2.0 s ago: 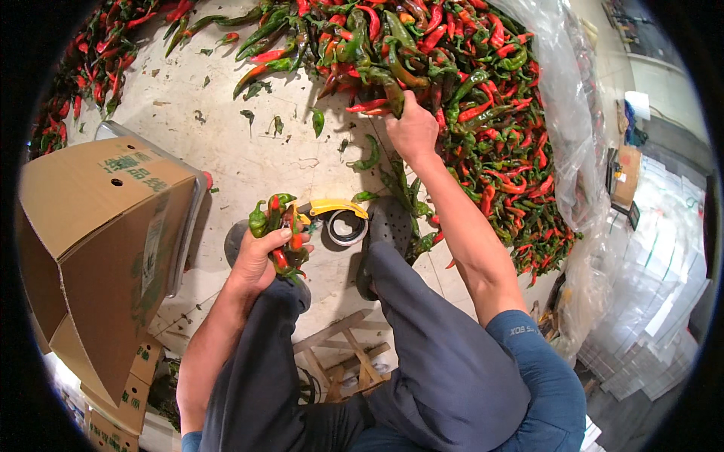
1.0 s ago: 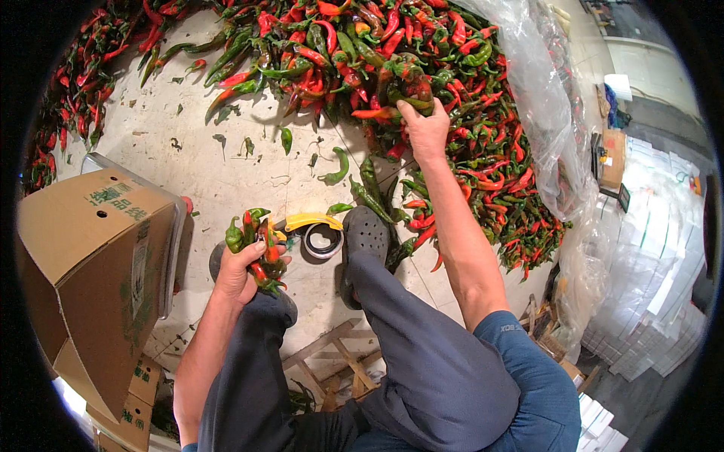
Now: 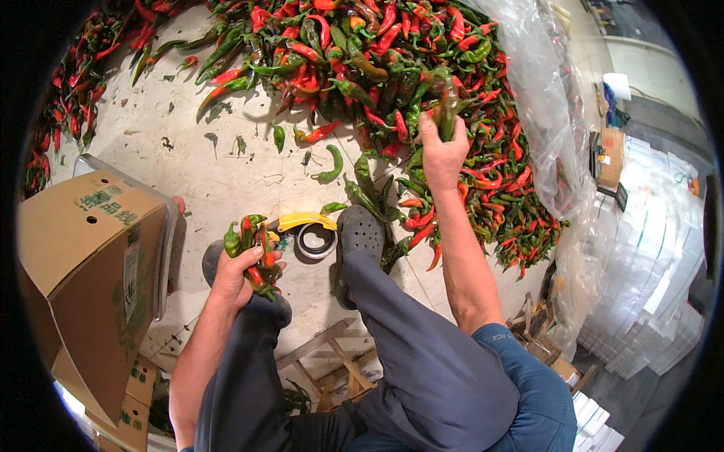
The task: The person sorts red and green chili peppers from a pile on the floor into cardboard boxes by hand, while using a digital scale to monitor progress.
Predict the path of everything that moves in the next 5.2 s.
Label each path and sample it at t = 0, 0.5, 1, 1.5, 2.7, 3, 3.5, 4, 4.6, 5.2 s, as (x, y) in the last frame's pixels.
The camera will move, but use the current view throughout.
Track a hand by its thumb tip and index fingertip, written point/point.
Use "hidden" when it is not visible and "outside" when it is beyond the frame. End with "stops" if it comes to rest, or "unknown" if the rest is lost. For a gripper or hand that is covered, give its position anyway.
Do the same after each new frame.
bunch of red and green chili peppers: (445, 107) (431, 108) (441, 148) (426, 154) (411, 160) (430, 187) (423, 161) (394, 121) (402, 175) (346, 188)
left hand: (258, 249)/(262, 232) (259, 249)/(262, 231) (257, 249)/(261, 232) (257, 251)/(262, 237) (264, 247)/(269, 234) (245, 250)/(252, 232) (123, 414)/(64, 349) (129, 422)/(91, 394) (309, 245)/(304, 206) (303, 212)/(308, 173)
right hand: (424, 117)/(432, 114) (422, 113)/(439, 105) (421, 148)/(426, 149) (415, 155)/(427, 145) (394, 149)/(406, 148) (439, 178)/(423, 174) (409, 158)/(414, 149) (380, 128)/(384, 123) (412, 173)/(390, 151) (352, 187)/(324, 168)

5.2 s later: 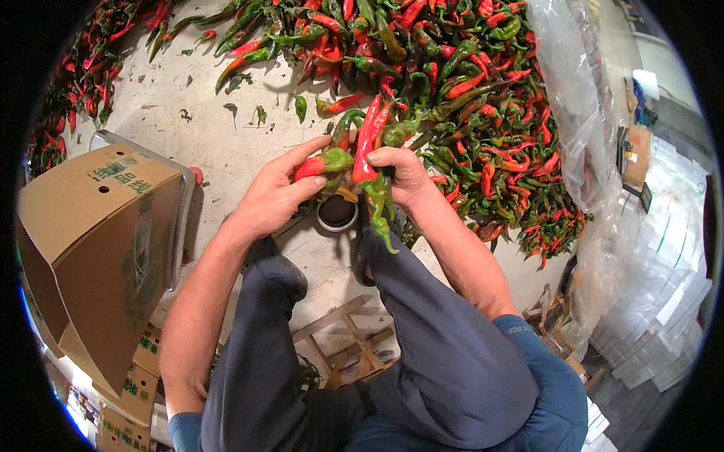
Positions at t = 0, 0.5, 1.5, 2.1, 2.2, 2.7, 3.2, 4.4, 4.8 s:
bunch of red and green chili peppers: (368, 158) (338, 162) (317, 198) (284, 175) (271, 185) (248, 196) (235, 198) (231, 167) (244, 199)
bunch of long orange-red and green chili peppers: hidden hidden hidden hidden hidden hidden hidden (408, 101) (403, 84)
half-red, half-green chili pepper: hidden hidden hidden (295, 131) (274, 140) (232, 116) (228, 110) (226, 146) hidden
left hand: (322, 182)/(328, 142) (276, 195)/(284, 176) (291, 200)/(308, 181) (273, 175)/(284, 157) (277, 179)/(277, 155) (272, 196)/(271, 178) (249, 185)/(246, 179) (252, 164)/(232, 151) (266, 204)/(251, 185)
right hand: (374, 158)/(345, 138) (340, 160)/(313, 142) (316, 203)/(288, 194) (268, 146)/(282, 141) (245, 156)/(260, 142) (250, 195)/(252, 148) (368, 109)/(381, 98) (398, 109)/(423, 105) (374, 82)/(414, 87)

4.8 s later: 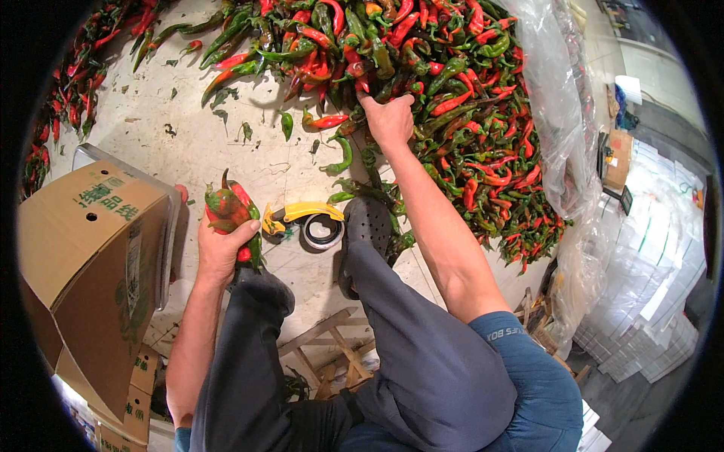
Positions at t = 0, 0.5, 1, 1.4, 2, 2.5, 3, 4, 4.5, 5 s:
bunch of red and green chili peppers: (233, 218) (236, 224) (235, 225) (237, 225) (229, 231) (230, 228) (232, 238) (48, 309) hidden hidden
bunch of long orange-red and green chili peppers: (390, 99) (424, 132) (435, 134) (376, 119) (401, 122) (330, 129) (325, 184) (265, 206) hidden hidden
red chili pepper with green stem: (327, 121) (327, 121) (327, 121) (327, 121) (327, 121) (314, 146) (293, 192) hidden hidden hidden
left hand: (255, 224)/(239, 203) (256, 231)/(245, 212) (253, 234)/(241, 210) (255, 234)/(245, 209) (246, 239)/(237, 213) (248, 237)/(239, 215) (252, 258)/(247, 213) unknown
right hand: (361, 97)/(401, 103) (425, 122)/(425, 118) (432, 123)/(420, 125) (366, 130)/(388, 116) (399, 151)/(399, 128) (340, 146)/(347, 125) (328, 223)/(295, 180) (281, 233)/(262, 185) unknown

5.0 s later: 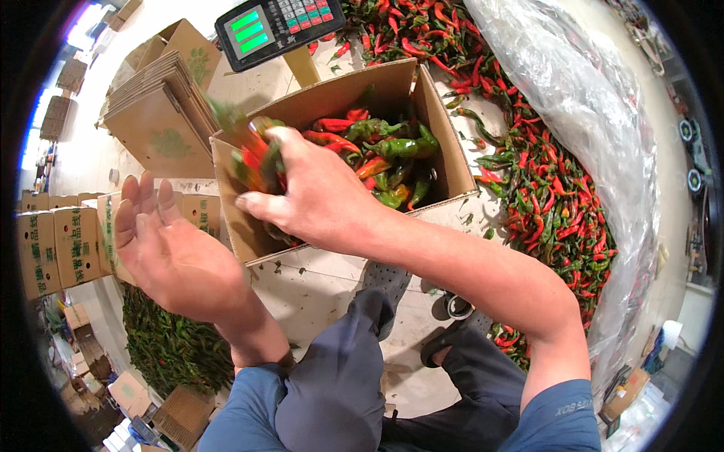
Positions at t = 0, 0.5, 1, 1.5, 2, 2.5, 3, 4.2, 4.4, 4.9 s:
small green chili pepper: (489, 233) (489, 233) (489, 233) (480, 244) (433, 253) (434, 242) (458, 256) (472, 270) (469, 264) hidden
large bunch of green chili peppers: hidden hidden hidden hidden hidden (500, 317) (495, 303) (531, 322) (517, 313) (494, 286)
left hand: (135, 222)/(123, 197) (247, 276)/(285, 248) (441, 282)/(445, 273) (446, 271)/(444, 264) (429, 260)/(429, 256) (432, 248)/(428, 241) (450, 260)/(452, 254) (460, 272)/(466, 267) (456, 265)/(465, 255) (501, 310)/(494, 278)
right hand: (250, 198)/(277, 149) (567, 198)/(564, 186) (485, 283)/(492, 273) (470, 247)/(476, 241) (452, 285)/(453, 278) (496, 320)/(506, 315) (500, 307)/(504, 302) (532, 308)/(533, 305) (512, 310)/(515, 312) (488, 296)/(494, 287)

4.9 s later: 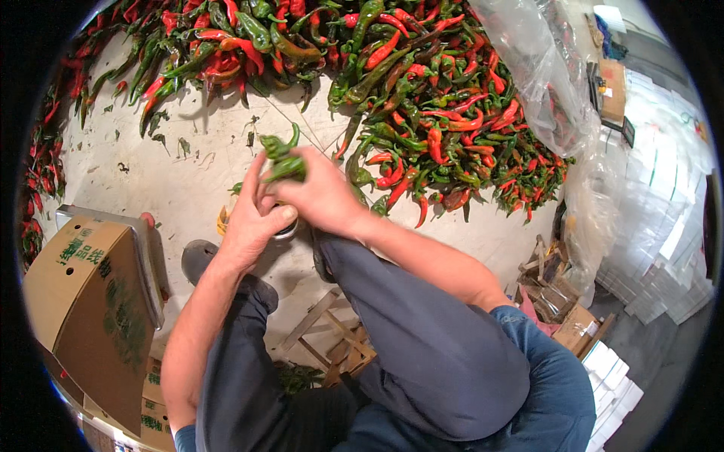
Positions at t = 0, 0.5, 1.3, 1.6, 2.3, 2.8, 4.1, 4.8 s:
large bunch of green chili peppers: (282, 162) (221, 216) (242, 234) (226, 244) (229, 251) (237, 224) (233, 241) (238, 243)
small handful of green chili peppers: hidden hidden (366, 155) (421, 175) (370, 206) (299, 174) hidden hidden
left hand: (293, 206)/(269, 155) (238, 208)/(238, 198) (257, 228)/(258, 219) (236, 233)/(239, 227) (238, 246)/(239, 239) (256, 223)/(258, 187) (245, 252)/(255, 232) (247, 257)/(257, 238)
right hand: (280, 188)/(291, 155) (353, 117)/(371, 126) (354, 166)/(367, 164) (418, 183)/(414, 182) (356, 216)/(382, 198) (298, 206)/(311, 156) (383, 148)/(383, 143) (417, 103)/(405, 90)

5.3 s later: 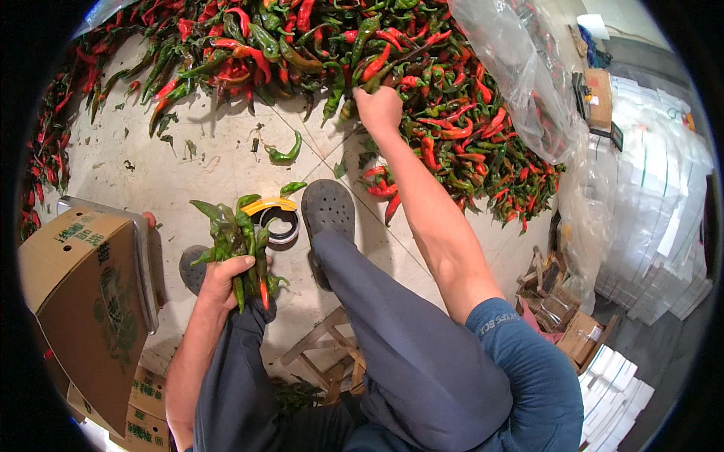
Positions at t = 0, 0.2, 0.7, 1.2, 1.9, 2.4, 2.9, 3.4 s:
large bunch of green chili peppers: (235, 246) (231, 252) (235, 249) (235, 247) (209, 226) (199, 226) (178, 254) (167, 315)
handful of long green and brownish chili peppers: (364, 102) (372, 117) (374, 119) (366, 115) (266, 179) (210, 211) hidden hidden
left hand: (249, 259)/(259, 244) (240, 263)/(249, 246) (244, 262)/(252, 245) (245, 259)/(253, 242) (219, 227)/(231, 218) (230, 227)/(192, 196) (159, 261)/(191, 224) (150, 330)/(179, 286)
right hand: (354, 92)/(371, 101) (376, 105)/(368, 104) (358, 109)/(358, 113) (351, 111)/(353, 110) (242, 176)/(253, 176) (193, 209)/(197, 196) (205, 246)/(200, 233) (303, 215)/(300, 209)

